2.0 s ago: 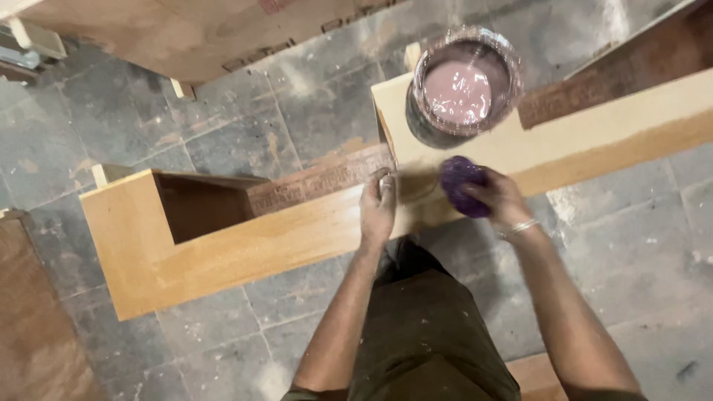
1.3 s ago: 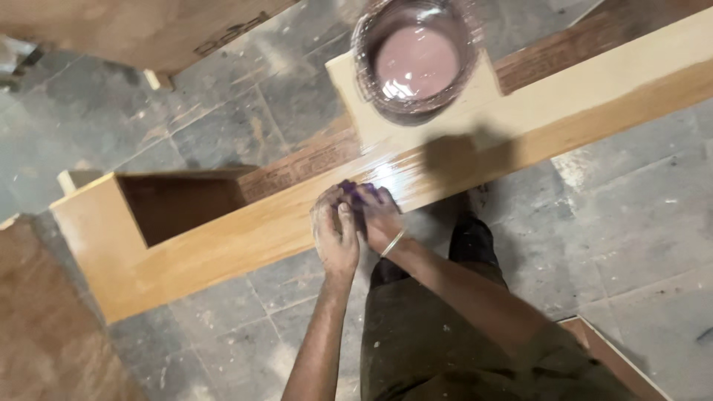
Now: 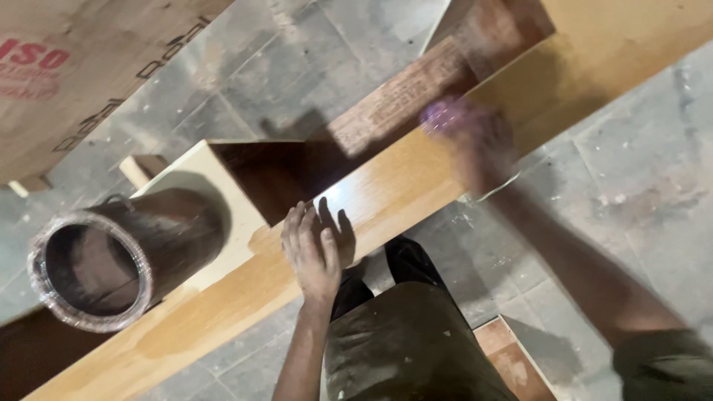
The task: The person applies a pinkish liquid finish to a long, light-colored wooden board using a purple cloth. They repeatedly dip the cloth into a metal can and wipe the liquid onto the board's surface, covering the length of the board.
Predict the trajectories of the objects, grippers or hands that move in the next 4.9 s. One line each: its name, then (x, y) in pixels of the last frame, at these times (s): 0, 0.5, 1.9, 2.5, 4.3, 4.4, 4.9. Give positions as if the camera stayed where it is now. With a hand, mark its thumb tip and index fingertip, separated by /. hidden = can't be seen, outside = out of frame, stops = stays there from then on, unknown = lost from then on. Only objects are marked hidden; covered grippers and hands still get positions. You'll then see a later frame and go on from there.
purple cloth: (447, 117) (612, 17) (292, 272) outside (476, 87) (376, 162) (107, 344)
left hand: (323, 229)/(309, 210) (376, 189)/(360, 165) (251, 305)/(234, 288) outside (355, 240)/(340, 214) (318, 259)/(301, 236) outside/(64, 392)
right hand: (449, 141)/(430, 124) (574, 61)/(569, 30) (303, 292)/(270, 283) outside (487, 111)/(470, 82) (375, 180)/(364, 160) (127, 361)/(93, 357)

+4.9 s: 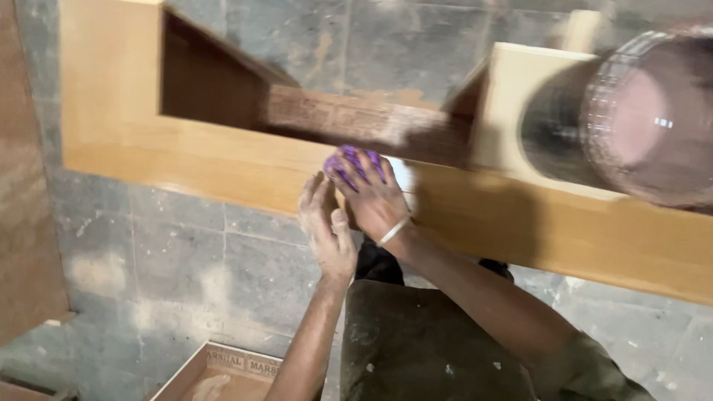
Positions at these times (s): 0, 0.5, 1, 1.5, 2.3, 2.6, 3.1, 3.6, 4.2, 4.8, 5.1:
purple cloth: (354, 166) (119, 115) (390, 180) outside (590, 143) (669, 167) (662, 188) (623, 169) (533, 66) (687, 72) (570, 63)
metal can: (626, 119) (626, 119) (626, 119) (656, 117) (602, 142) (561, 130) (416, 189) (372, 207) stops
left hand: (338, 211)/(325, 182) (144, 233)/(142, 216) (243, 198)/(241, 170) (586, 145)/(550, 99) (551, 138)/(532, 94) (510, 142)/(486, 100) (379, 212)/(363, 170) (333, 231)/(319, 201) (517, 290)/(514, 265) (513, 146)/(488, 114) (505, 151)/(487, 117)
right hand: (351, 198)/(334, 167) (125, 139)/(104, 118) (381, 188)/(378, 168) outside (612, 154)/(583, 114) (708, 166)/(689, 130) (663, 190)/(680, 177) (638, 204)/(652, 168) (539, 94)/(515, 72) (660, 100)/(647, 74) (556, 87)/(547, 64)

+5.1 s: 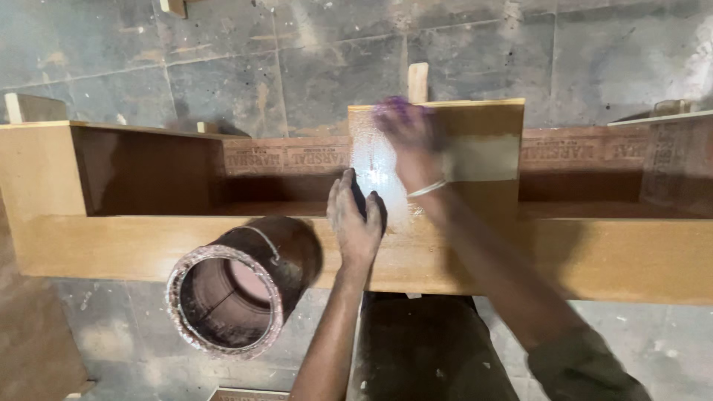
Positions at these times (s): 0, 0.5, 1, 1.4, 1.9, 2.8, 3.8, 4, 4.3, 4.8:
purple cloth: (399, 114) (505, 213) (424, 204) (435, 133) (404, 226) (434, 224) (491, 124) (459, 300) (647, 292) (399, 272)
left hand: (372, 197)/(347, 171) (373, 196)/(352, 175) (368, 201)/(359, 180) (368, 197)/(359, 173) (357, 203)/(350, 179) (353, 230)/(347, 210) (405, 228)/(401, 208) (386, 266)/(388, 248) (335, 316)/(336, 295) (243, 317)/(218, 298)
right hand: (396, 135)/(378, 120) (517, 226)/(481, 209) (432, 221)/(412, 206) (438, 164)/(414, 148) (417, 227)/(401, 221) (440, 236)/(417, 223) (494, 155)/(475, 136) (480, 314)/(456, 293) (604, 298)/(611, 276) (407, 293)/(394, 270)

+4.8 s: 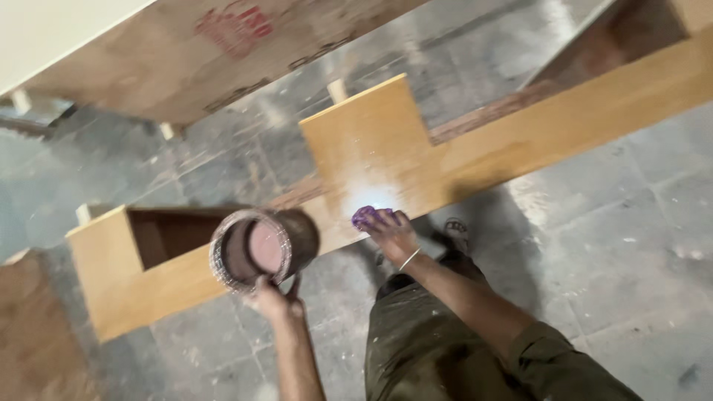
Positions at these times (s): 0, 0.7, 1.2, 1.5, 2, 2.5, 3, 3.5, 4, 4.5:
purple cloth: (373, 218) outside (487, 145) outside outside outside outside outside outside outside
metal can: (263, 248) (404, 234) (557, 269) (642, 221) outside outside outside outside outside outside
left hand: (267, 274)/(247, 274) (426, 275)/(403, 272) (566, 304)/(530, 305) (639, 255)/(595, 253) outside outside outside outside outside outside
right hand: (386, 233)/(369, 218) outside (509, 146)/(484, 141) outside/(688, 133) outside outside outside outside outside outside

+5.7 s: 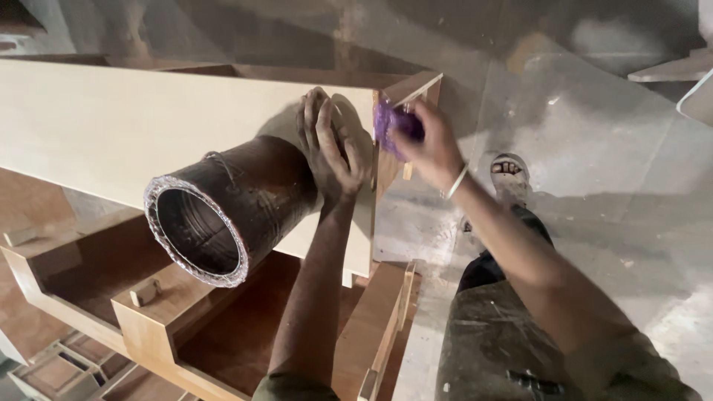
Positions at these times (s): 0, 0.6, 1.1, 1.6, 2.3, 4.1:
purple cloth: (396, 127) (391, 176) (384, 261) (395, 89) (356, 80) (166, 54)
left hand: (344, 134)/(325, 102) (343, 126)/(325, 101) (346, 126)/(322, 104) (331, 133)/(303, 103) (336, 122)/(290, 95) (171, 98)/(187, 92)
right hand: (396, 135)/(402, 116) (384, 193)/(393, 174) (383, 267)/(389, 255) (391, 93)/(402, 74) (351, 85)/(337, 77) (169, 65)/(163, 60)

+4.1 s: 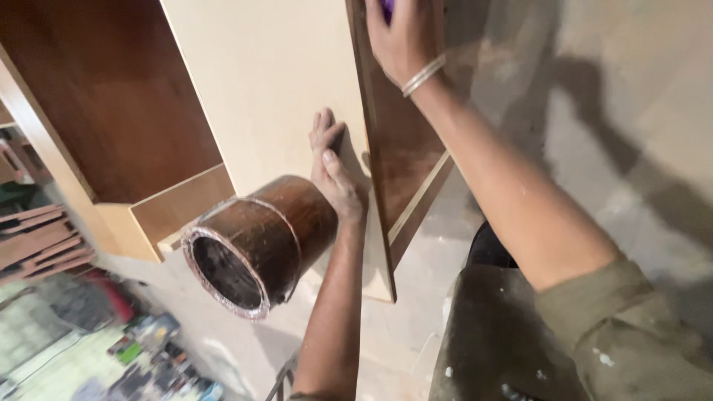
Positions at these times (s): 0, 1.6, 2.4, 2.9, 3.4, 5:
purple cloth: (387, 9) outside outside outside hidden outside
left hand: (327, 150)/(342, 123) outside outside outside outside outside
right hand: (373, 21)/(377, 4) outside outside outside outside outside

